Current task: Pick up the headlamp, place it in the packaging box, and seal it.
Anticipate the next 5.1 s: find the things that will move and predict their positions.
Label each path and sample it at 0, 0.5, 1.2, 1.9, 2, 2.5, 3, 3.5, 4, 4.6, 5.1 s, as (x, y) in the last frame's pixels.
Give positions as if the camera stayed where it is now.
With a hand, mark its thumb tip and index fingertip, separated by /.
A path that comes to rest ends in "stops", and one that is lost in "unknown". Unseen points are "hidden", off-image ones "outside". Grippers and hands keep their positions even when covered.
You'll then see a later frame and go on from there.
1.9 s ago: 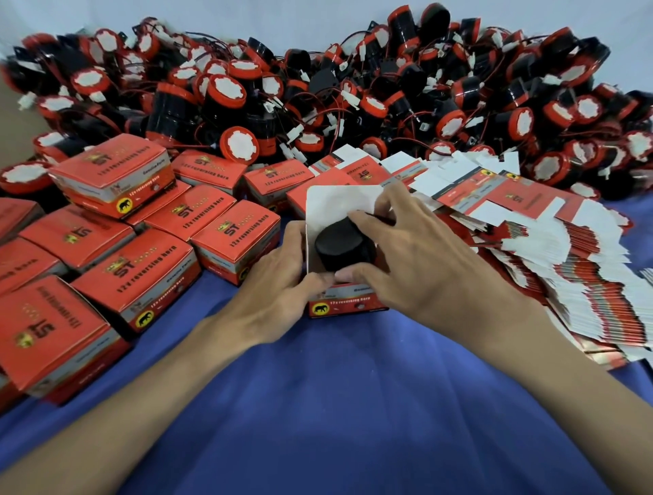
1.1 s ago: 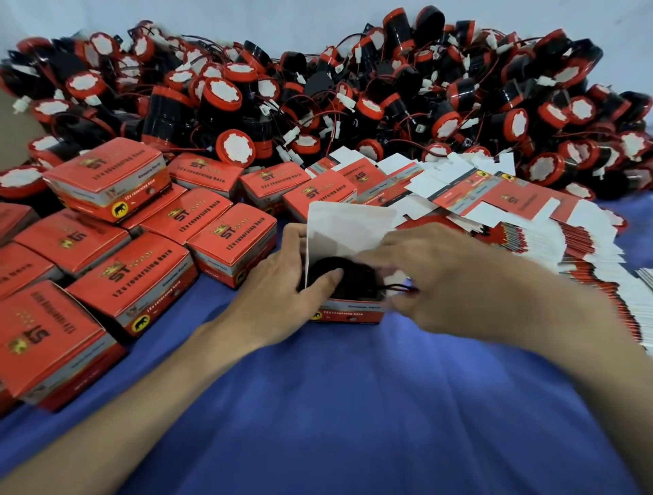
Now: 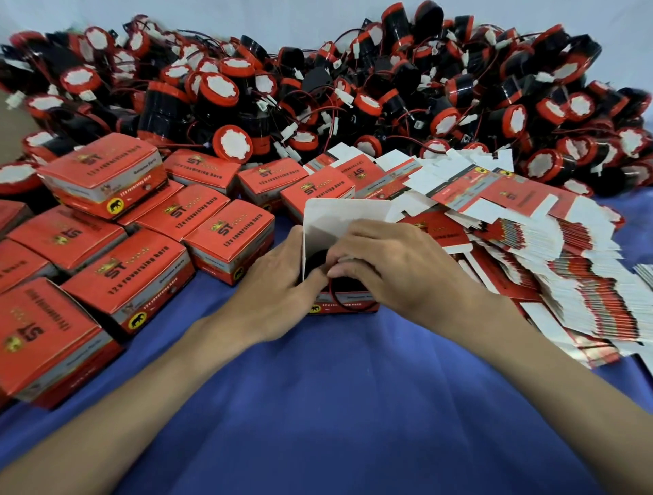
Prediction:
red cardboard packaging box: (343, 284) (343, 282) (344, 277) (339, 269) (339, 267) (341, 267) (337, 273) (331, 275) (348, 281) stops
black and red headlamp: (324, 265) (340, 270) (344, 267) (335, 261) (338, 264) (338, 264) (338, 264) (338, 264) (338, 264) (338, 264) hidden
left hand: (330, 264)/(328, 248) (324, 267)/(326, 248) (316, 274)/(338, 240) (310, 263)/(315, 247) (310, 260)/(313, 249) (311, 233)/(313, 250) (313, 225)/(319, 234) (295, 241)/(319, 235) (344, 245)/(347, 232) (353, 256)/(351, 244) (347, 268)/(354, 238)
right hand: (326, 261)/(330, 259) (319, 254)/(337, 224) (339, 266)/(322, 241) (375, 264)/(367, 275) (399, 275)/(371, 276) (385, 272)/(380, 237) (360, 288)/(347, 254) (357, 290)/(347, 244) (353, 300)/(347, 244) (385, 250)/(373, 236) (372, 277)/(373, 248)

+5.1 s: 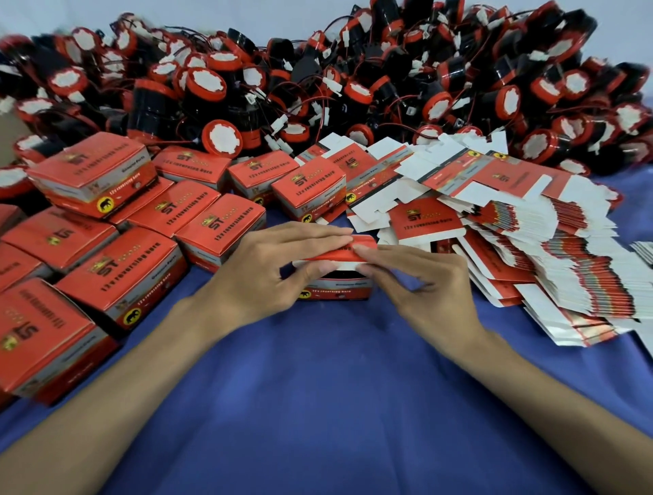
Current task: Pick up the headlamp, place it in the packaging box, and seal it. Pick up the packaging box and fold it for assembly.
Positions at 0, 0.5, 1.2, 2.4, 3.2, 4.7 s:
red cardboard packaging box: (337, 267) (333, 268) (336, 251) (277, 195) stops
red and white folding box: (454, 171) (454, 171) (454, 171) (392, 238) (331, 238) (355, 267)
left hand: (337, 256)/(344, 227) (331, 277)/(344, 240) (336, 262)/(338, 239) (331, 252)/(348, 229) (303, 231)/(329, 227) (315, 232)/(320, 193)
right hand: (363, 264)/(363, 236) (360, 275)/(357, 252) (381, 245)/(379, 229) (483, 197)/(490, 197) (354, 290)/(363, 211) (351, 280)/(390, 206)

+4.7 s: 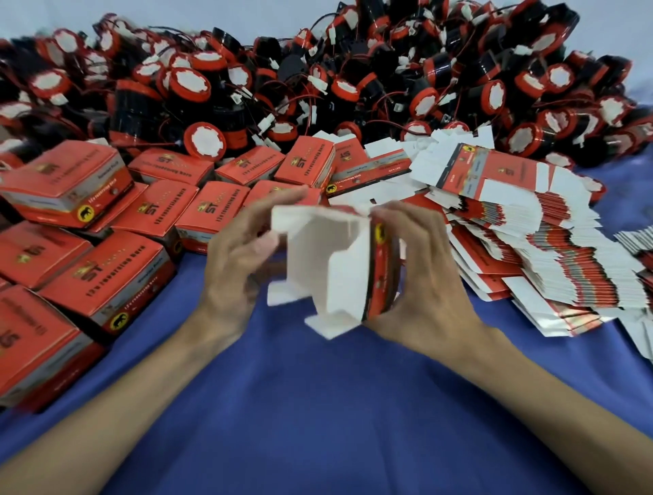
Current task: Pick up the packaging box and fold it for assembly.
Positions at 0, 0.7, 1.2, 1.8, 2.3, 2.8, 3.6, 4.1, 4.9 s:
red and white folding box: (342, 265) (266, 214) (358, 274) (346, 280) (336, 249) (327, 240) (335, 252) stops
left hand: (299, 232)/(305, 193) (255, 198)/(235, 173) (355, 280)/(305, 204) (335, 270)/(326, 230) (322, 211)/(315, 176) (295, 189)/(323, 186) (324, 214)/(329, 240) (318, 208)/(310, 233) unknown
right hand: (339, 279)/(375, 205) (366, 248)/(361, 224) (375, 265)/(401, 212) (347, 274)/(388, 249) (342, 219)/(377, 172) (363, 199)/(347, 178) (354, 199)/(335, 207) (345, 215)/(323, 187) (345, 253)/(328, 213)

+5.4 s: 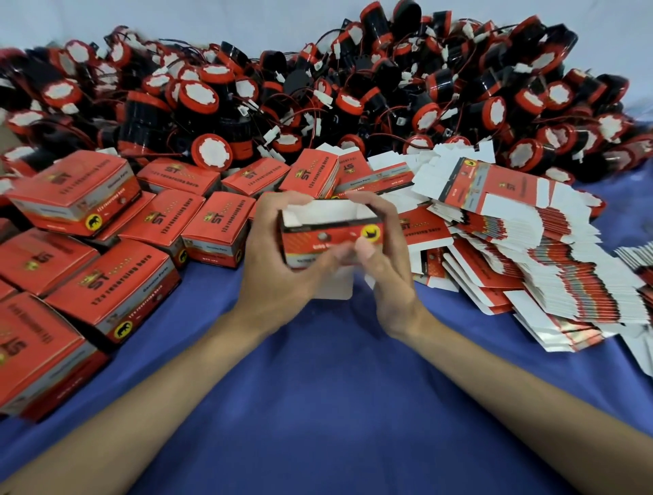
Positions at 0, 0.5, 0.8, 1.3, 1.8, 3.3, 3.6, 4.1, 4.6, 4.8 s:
red and white folding box: (331, 237) (319, 227) (327, 229) (341, 250) (335, 256) (315, 255) (317, 252) (317, 258) (301, 236) (306, 240)
left hand: (354, 240)/(306, 192) (318, 217)/(307, 181) (330, 217)/(306, 175) (336, 258)/(320, 240) (355, 255)/(342, 239) (302, 248)/(309, 245) (333, 238)/(334, 228) (336, 222)/(308, 212) (310, 228)/(300, 225) (310, 225)/(305, 220)

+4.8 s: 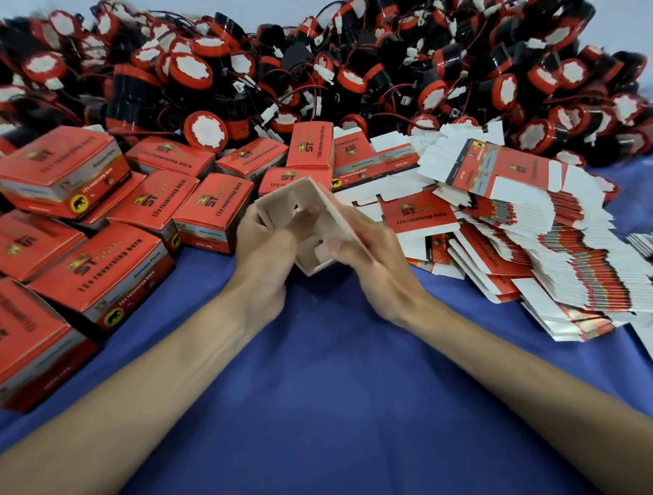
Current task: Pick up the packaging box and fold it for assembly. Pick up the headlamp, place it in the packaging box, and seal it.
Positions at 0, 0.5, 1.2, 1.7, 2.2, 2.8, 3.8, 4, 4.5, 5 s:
red and white folding box: (306, 225) (332, 219) (344, 214) (341, 214) (337, 217) (308, 226) (308, 226) (309, 226) (310, 226) (318, 244)
black and red headlamp: (348, 86) (348, 86) (348, 86) (348, 86) (348, 86) (348, 86) (354, 87) (361, 98) (319, 75) (308, 221)
left hand: (311, 208)/(304, 204) (305, 233)/(308, 212) (313, 212)/(314, 203) (314, 213)/(315, 197) (308, 221)/(308, 195) (288, 215)/(298, 191) (293, 216)/(297, 198) (292, 217)/(297, 198) (294, 218)/(295, 193) (303, 222)/(293, 210)
right hand: (325, 241)/(297, 211) (347, 209)/(330, 216) (337, 220)/(353, 193) (336, 226)/(344, 202) (336, 226)/(355, 192) (314, 232)/(308, 221) (340, 120)/(362, 86) (342, 124)/(367, 109) (283, 82)/(322, 45) (275, 211)/(294, 172)

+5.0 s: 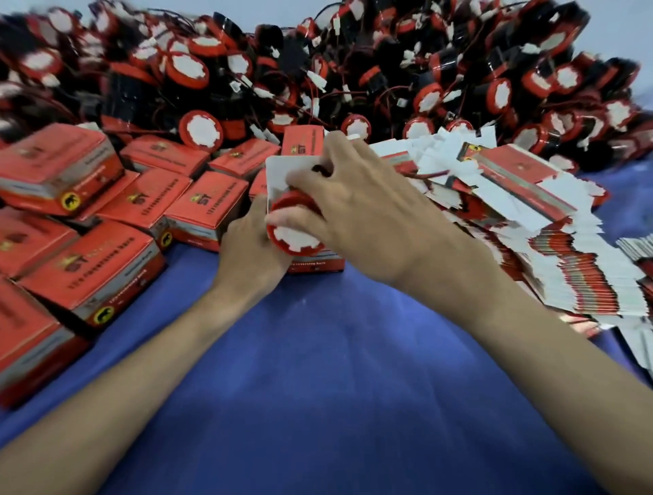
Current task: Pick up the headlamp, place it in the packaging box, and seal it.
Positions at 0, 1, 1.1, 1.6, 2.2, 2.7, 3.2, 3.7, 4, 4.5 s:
red and white folding box: (311, 245) (311, 239) (311, 241) (323, 232) (318, 234) (324, 232) (320, 242) (326, 244) stops
black and red headlamp: (299, 223) (315, 220) (318, 219) (323, 211) (313, 231) (314, 231) (310, 235) (316, 234) (321, 238) (309, 238)
left hand: (295, 223)/(287, 211) (295, 217)/(294, 215) (298, 209)/(297, 214) (333, 223)/(296, 211) (342, 245)/(305, 213) (321, 222)/(300, 210) (323, 228)/(316, 212) (329, 232)/(319, 217) (339, 238)/(326, 213) (333, 248)/(326, 207)
right hand: (266, 213)/(287, 174) (295, 226)/(318, 182) (295, 221)/(300, 180) (319, 195)/(329, 199) (327, 216)/(327, 235) (364, 184)/(371, 189) (324, 198)/(318, 197) (317, 193)/(321, 184) (343, 199)/(340, 202) (295, 215)/(300, 236)

